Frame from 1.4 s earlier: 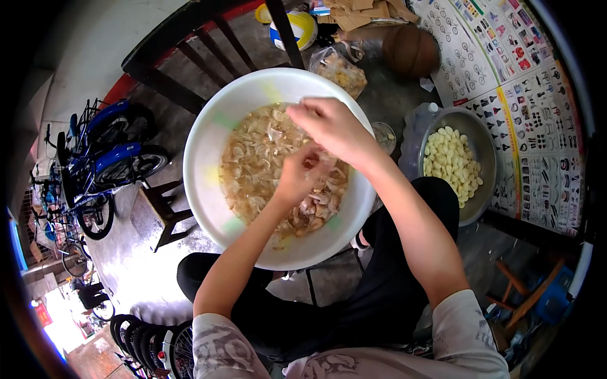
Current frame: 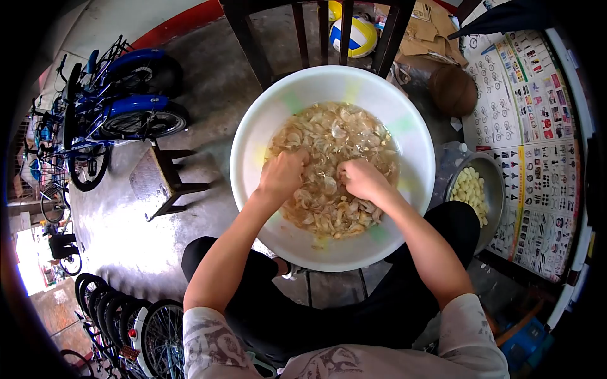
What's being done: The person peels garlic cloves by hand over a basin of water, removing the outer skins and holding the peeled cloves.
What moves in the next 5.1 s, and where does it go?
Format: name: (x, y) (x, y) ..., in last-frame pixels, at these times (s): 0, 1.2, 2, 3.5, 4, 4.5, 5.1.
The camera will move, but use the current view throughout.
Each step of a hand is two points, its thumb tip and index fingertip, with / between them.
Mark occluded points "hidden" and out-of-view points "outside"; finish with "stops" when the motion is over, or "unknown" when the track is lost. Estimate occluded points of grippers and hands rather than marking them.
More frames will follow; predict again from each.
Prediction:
small garlic clove: hidden hidden hidden (325, 154) (322, 161) (325, 158) (314, 146)
left hand: (307, 168)/(300, 165) (296, 177)/(294, 173) (315, 154)/(317, 151) (316, 165)/(321, 151) (325, 168)/(326, 155) (328, 165)/(327, 154) (307, 148)/(310, 140)
right hand: (350, 180)/(343, 175) (348, 174)/(344, 173) (327, 157)/(323, 153) (328, 160)/(333, 156) (329, 161)/(332, 162) (330, 162)/(337, 160) (332, 148)/(332, 143)

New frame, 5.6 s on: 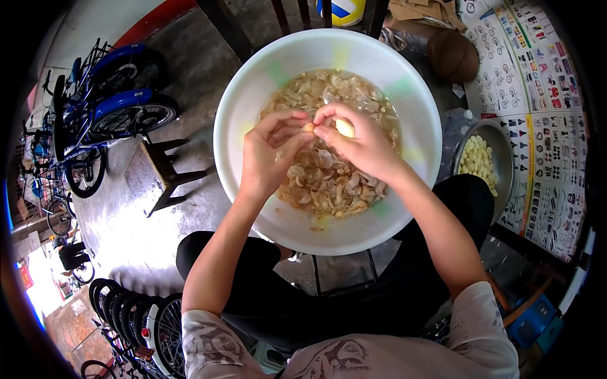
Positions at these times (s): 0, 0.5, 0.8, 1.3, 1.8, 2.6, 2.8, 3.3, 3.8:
handful of peeled garlic cloves: (344, 128) (348, 149) (343, 156) (340, 159) (345, 148) (351, 144) stops
small garlic clove: (308, 128) (289, 118) hidden hidden hidden hidden hidden hidden hidden
garlic clove: hidden hidden hidden (325, 143) (313, 133) (319, 128) stops
left hand: (308, 130)/(305, 119) (290, 122)/(287, 111) (290, 129)/(300, 137) (333, 154)/(325, 137) (314, 134)/(317, 132) (318, 135)/(321, 123) (308, 130)/(313, 123) (321, 142)/(322, 131) (306, 132)/(311, 124)
right hand: (316, 134)/(316, 122) (345, 120)/(315, 123) (334, 144)/(317, 127) (326, 123)/(324, 134) (317, 142)/(319, 140) (326, 137)/(321, 136) (325, 138)/(320, 138) (325, 128)/(322, 138) (325, 133)/(323, 127)

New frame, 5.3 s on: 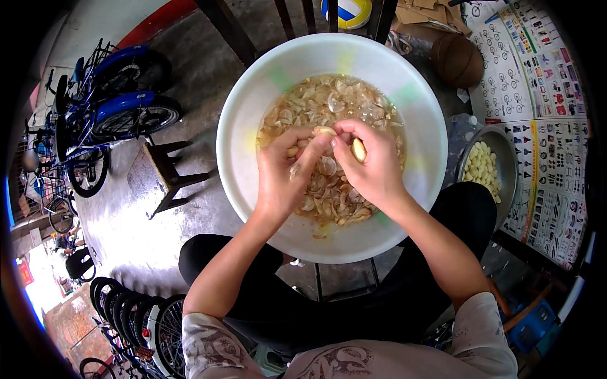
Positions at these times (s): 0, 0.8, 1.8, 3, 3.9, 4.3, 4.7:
handful of peeled garlic cloves: (358, 150) (357, 154) (353, 143) (348, 156) (358, 146) (357, 157) (354, 164)
garlic clove: (293, 152) hidden (312, 140) (318, 148) (314, 134) (323, 151) (320, 161)
left hand: (324, 137)/(320, 137) (292, 141)/(285, 137) (314, 147)/(311, 135) (319, 160)/(316, 148) (306, 134)/(317, 137) (321, 150)/(327, 152) (315, 163)/(326, 155)
right hand: (333, 141)/(335, 133) (332, 147)/(331, 153) (323, 139)/(322, 139) (327, 152)/(332, 146) (330, 140)/(331, 125) (327, 157)/(331, 142) (323, 165)/(328, 153)

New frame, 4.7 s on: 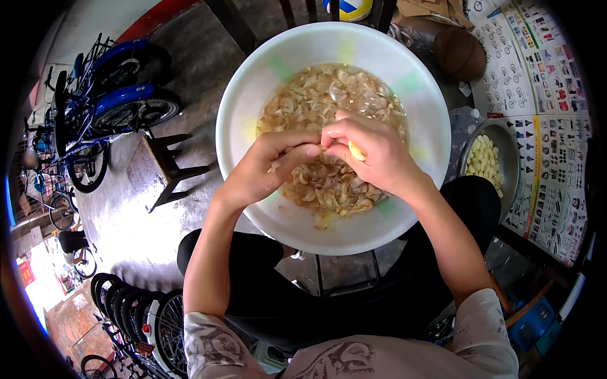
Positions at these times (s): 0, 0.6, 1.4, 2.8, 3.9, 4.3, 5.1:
handful of peeled garlic cloves: (357, 151) (365, 154) (359, 159) (379, 148) (360, 155) (358, 167) (360, 148)
garlic clove: (322, 148) (319, 147) (318, 146) (331, 139) (323, 138) (312, 137) (325, 135)
left hand: (317, 150)/(328, 142) (322, 161)/(325, 152) (319, 161)/(320, 147) (326, 148)/(325, 137) (318, 141)/(321, 139) (307, 131)/(328, 142) (321, 144)/(333, 143)
right hand: (324, 152)/(330, 140) (327, 155)/(332, 136) (329, 154)/(335, 145) (344, 138)/(344, 126) (339, 150)/(341, 133) (340, 157)/(340, 144) (334, 139)/(337, 124)

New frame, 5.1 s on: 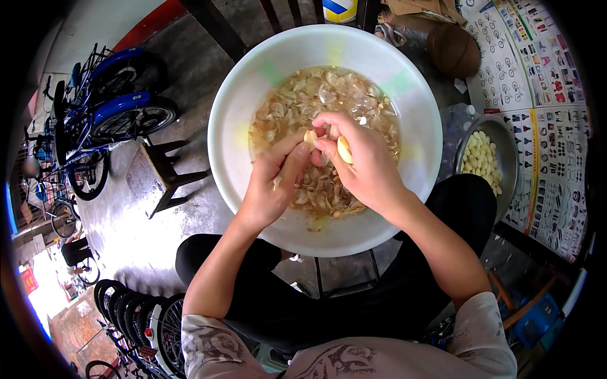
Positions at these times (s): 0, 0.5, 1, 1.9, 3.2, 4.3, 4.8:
handful of peeled garlic cloves: (344, 150) (339, 143) (343, 149) (341, 143) (334, 135) (342, 155) (341, 163)
left hand: (306, 148)/(319, 146) (307, 142)/(310, 132) (300, 139)/(297, 139) (305, 139)/(309, 136) (309, 155)/(303, 144) (305, 166)/(302, 158) (303, 169)/(297, 164)
right hand: (318, 143)/(321, 127) (314, 142)/(316, 143) (352, 155)/(350, 151) (325, 115)/(320, 122) (313, 141)/(318, 134) (323, 163)/(330, 155) (321, 172)/(329, 165)

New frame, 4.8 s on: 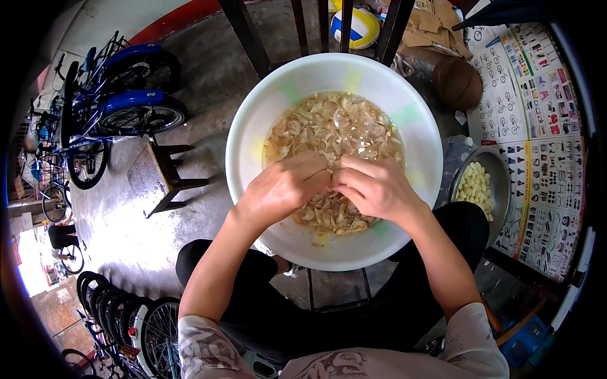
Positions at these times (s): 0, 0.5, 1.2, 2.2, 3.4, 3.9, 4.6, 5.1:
handful of peeled garlic cloves: (356, 184) (355, 191) (373, 178) (373, 178) (368, 176) (364, 178) (359, 181) (366, 158)
garlic clove: hidden (332, 194) (331, 164) (339, 175) (325, 159) (334, 178) (315, 153) (323, 155)
left hand: (320, 186)/(315, 181) (330, 201)/(327, 190) (324, 161)/(331, 159) (338, 185)/(340, 174) (326, 163)/(335, 165) (337, 188)/(336, 175) (315, 151)/(326, 159) (315, 152)/(334, 152)
right hand: (336, 190)/(345, 184) (342, 199)/(348, 194) (348, 185)/(352, 179) (350, 175)/(350, 168) (349, 180)/(350, 172) (342, 181)/(339, 172) (338, 184)/(344, 178) (345, 159)/(347, 149)

